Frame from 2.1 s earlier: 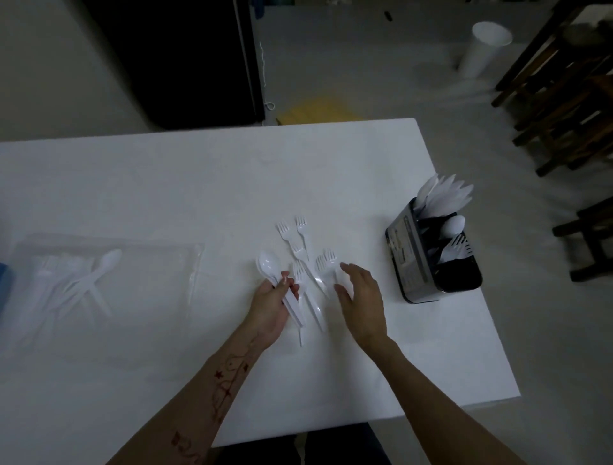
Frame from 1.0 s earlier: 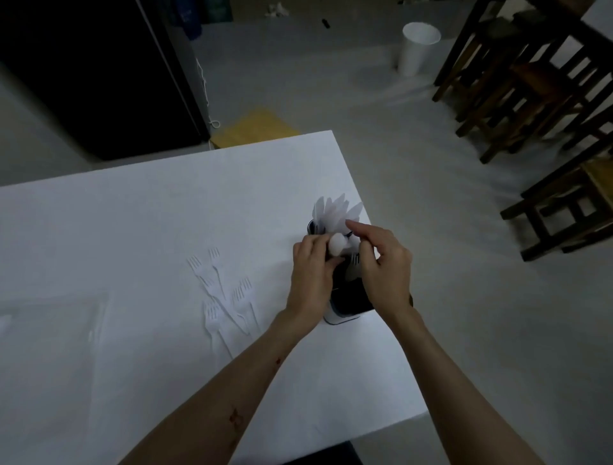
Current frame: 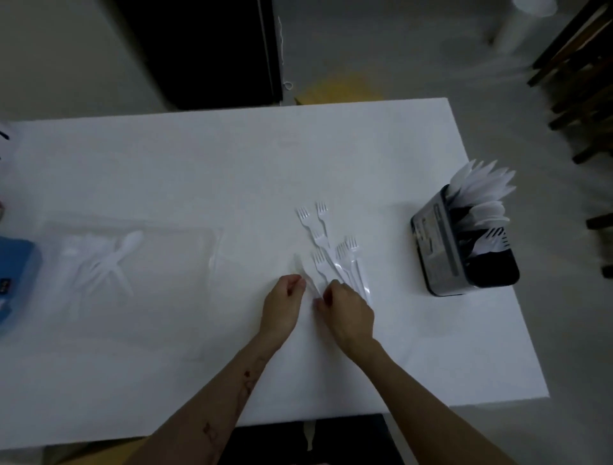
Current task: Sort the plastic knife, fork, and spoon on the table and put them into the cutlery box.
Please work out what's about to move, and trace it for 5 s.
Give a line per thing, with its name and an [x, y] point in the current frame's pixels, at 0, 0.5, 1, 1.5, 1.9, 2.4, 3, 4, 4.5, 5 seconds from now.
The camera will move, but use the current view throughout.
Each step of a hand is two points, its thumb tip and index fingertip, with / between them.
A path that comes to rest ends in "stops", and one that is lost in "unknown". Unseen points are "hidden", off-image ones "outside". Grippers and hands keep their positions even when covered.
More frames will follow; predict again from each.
bunch of white plastic forks: [308, 278] [295, 299] [302, 299] [298, 291] [287, 278] [280, 279] [277, 283] [275, 282] [278, 286] [295, 287]
white plastic fork: [325, 271] [325, 271] [306, 297] hidden hidden hidden hidden hidden hidden hidden
white plastic fork: [333, 259] [333, 259] [333, 259] [314, 264] hidden hidden hidden hidden hidden hidden
white plastic fork: [312, 232] [312, 232] [312, 232] [312, 232] [312, 234] [295, 252] [291, 262] hidden hidden hidden
white plastic fork: [325, 225] [325, 225] [325, 225] [325, 225] [325, 225] [325, 225] [325, 225] [325, 227] [290, 250] hidden
left hand: [302, 280]/[302, 277] [293, 283]/[298, 280] [296, 284]/[301, 278] [296, 276]/[299, 272] [287, 269]/[289, 262] [282, 269]/[284, 263] [281, 273]/[280, 269] [277, 274]/[279, 268] [281, 275]/[285, 270] [297, 280]/[299, 274]
right hand: [318, 295]/[328, 299] [326, 293]/[340, 287] [314, 292]/[319, 291] [328, 282]/[335, 279] [312, 257]/[318, 254] [314, 262]/[317, 263] [313, 279]/[315, 276] [327, 243]/[337, 236] [300, 260]/[306, 260] [344, 279]/[351, 275]

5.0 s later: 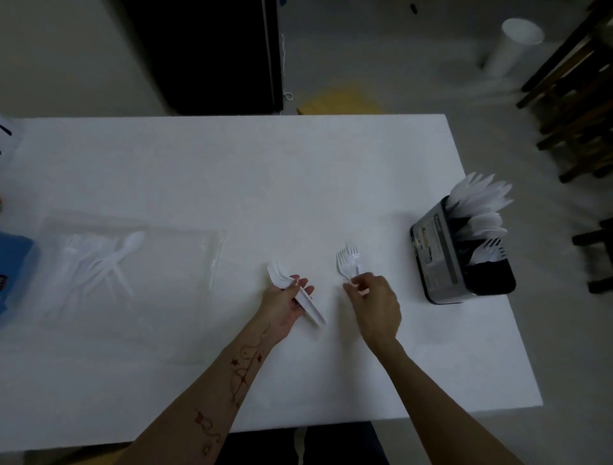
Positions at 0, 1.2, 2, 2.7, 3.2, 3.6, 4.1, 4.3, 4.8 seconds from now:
bunch of white plastic forks: [297, 291] [315, 297] [310, 292] [306, 294] [311, 291] [336, 278] [456, 220] [462, 229] [477, 254]
white plastic fork: [357, 266] [335, 299] hidden hidden hidden hidden hidden hidden hidden
white plastic fork: [346, 270] [346, 270] [346, 270] [354, 276] [332, 294] hidden hidden hidden hidden
left hand: [300, 284]/[301, 278] [318, 291]/[319, 282] [318, 284]/[317, 278] [316, 286]/[315, 279] [323, 286]/[323, 278] [349, 271]/[350, 262] [488, 226]/[487, 212] [496, 242]/[495, 226] [488, 257]/[495, 234]
right hand: [346, 284]/[353, 281] [334, 298]/[338, 302] [360, 289]/[367, 292] [358, 292]/[370, 289] [341, 296]/[340, 299] [360, 279]/[372, 294] [520, 246]/[518, 245] [520, 248]/[516, 247] [520, 255]/[515, 246]

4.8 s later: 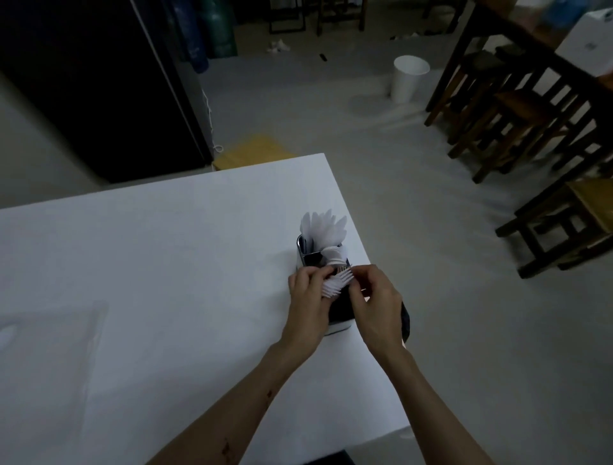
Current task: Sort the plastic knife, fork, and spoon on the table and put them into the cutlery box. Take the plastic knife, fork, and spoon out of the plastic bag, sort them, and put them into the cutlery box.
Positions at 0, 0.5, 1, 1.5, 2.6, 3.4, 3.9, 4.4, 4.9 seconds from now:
bunch of white plastic forks: [337, 283] [325, 288] stops
clear plastic bag: [46, 379] [46, 379] [46, 379] [42, 365] [176, 359] [137, 351] [151, 366] stops
left hand: [331, 287]/[335, 265] [270, 302]/[265, 276] [87, 386]/[49, 374] [71, 400]/[70, 391] [3, 381]/[10, 388] outside [125, 368]/[123, 342] [208, 321]/[200, 332] [171, 324]/[174, 344]
right hand: [355, 280]/[350, 273] [325, 281]/[317, 262] [151, 355]/[142, 333] [124, 383]/[112, 379] [213, 329]/[213, 337] [220, 328]/[214, 330] [220, 336]/[215, 342] [208, 346]/[207, 342] [227, 329]/[226, 329]

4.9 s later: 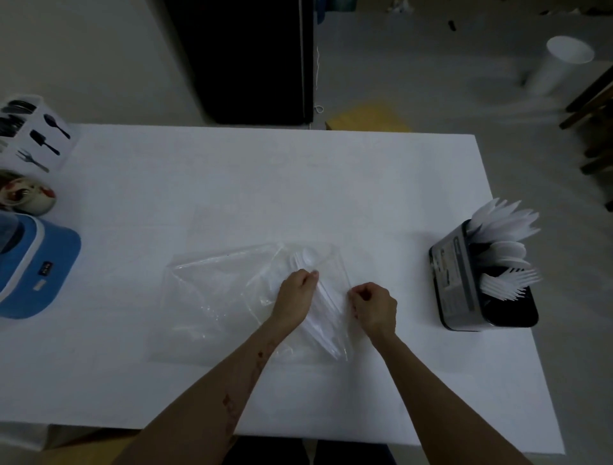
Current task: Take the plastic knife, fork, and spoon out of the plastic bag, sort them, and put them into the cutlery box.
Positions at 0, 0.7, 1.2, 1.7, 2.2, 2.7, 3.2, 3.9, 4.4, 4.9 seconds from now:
clear plastic bag: [257, 303] [255, 304] [257, 303] [258, 303] [258, 301] [249, 299] [246, 301] [249, 299] [249, 301] [241, 302]
bunch of white plastic forks and spoons: hidden [313, 273] [313, 273] [313, 275] [321, 274] [372, 285] [384, 281] stops
bunch of mixed white plastic cutlery: hidden [303, 311] [303, 311] [303, 311] [303, 311] [303, 311] [303, 311] [306, 284] [357, 294] [340, 312]
left hand: [315, 272]/[313, 292] [278, 297]/[247, 293] [296, 306]/[280, 306] [294, 327]/[283, 315] [303, 325]/[281, 290] [291, 320]/[266, 287] [301, 329]/[282, 301] [299, 330]/[288, 301] [300, 329]/[288, 295] [288, 334]/[277, 305]
right hand: [355, 293]/[353, 292] [343, 305]/[346, 297] [330, 310]/[339, 298] [332, 315]/[341, 305] [348, 298]/[352, 291] [389, 317]/[399, 319] [339, 315]/[335, 312] [327, 305]/[334, 300] [384, 312]/[386, 308] [354, 312]/[353, 300]

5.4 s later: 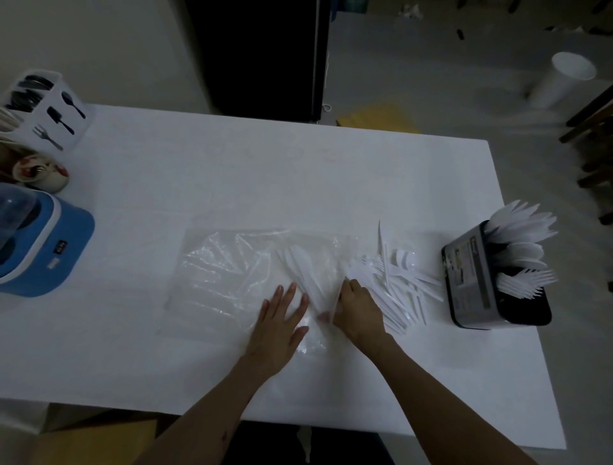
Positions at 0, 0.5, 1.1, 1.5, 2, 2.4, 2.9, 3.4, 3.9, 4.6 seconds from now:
clear plastic bag: [261, 290] [257, 288] [246, 285] [239, 287] [179, 277] stops
bunch of white plastic knives: [306, 278] [314, 273] [380, 279] [362, 274] [362, 274] [362, 274] [362, 274] [362, 274] [362, 274] [340, 301]
left hand: [304, 326]/[305, 297] [306, 329]/[307, 297] [292, 323]/[286, 295] [330, 318]/[326, 283] [272, 313]/[268, 279] [294, 317]/[293, 284] [319, 312]/[321, 293] [356, 271]/[358, 283] [336, 284]/[347, 285] [353, 290]/[354, 285]
right hand: [317, 316]/[338, 284] [341, 299]/[343, 288] [410, 311]/[411, 317] [364, 315]/[391, 280] [365, 318]/[373, 282] [378, 310]/[394, 286] [382, 302]/[387, 297] [377, 303]/[384, 305] [404, 302]/[407, 302] [373, 310]/[378, 310]

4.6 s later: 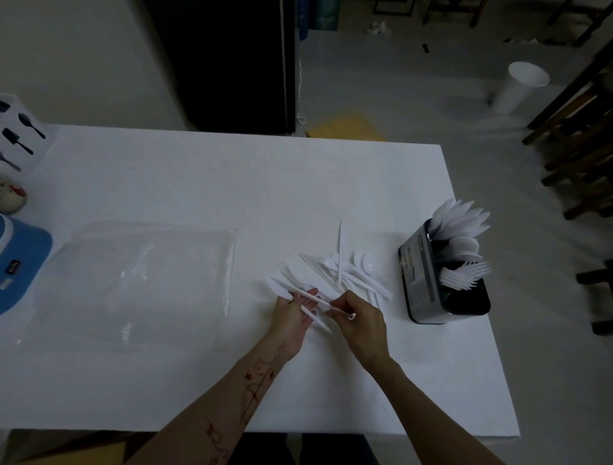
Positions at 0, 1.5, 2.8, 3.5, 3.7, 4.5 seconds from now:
bunch of white plastic knives: [301, 305] [280, 309] [288, 308] [279, 305] [291, 303] [293, 302]
white plastic knife: [340, 251] [340, 251] [340, 251] [340, 251] [340, 251] [308, 272]
left hand: [309, 292]/[311, 289] [280, 293]/[285, 296] [303, 289]/[298, 293] [286, 300]/[288, 298] [295, 294]/[299, 291] [296, 291]/[298, 286]
right hand: [328, 311]/[333, 311] [323, 305]/[331, 302] [313, 305]/[322, 299] [338, 301]/[340, 303] [315, 305]/[317, 307] [328, 297]/[329, 300]

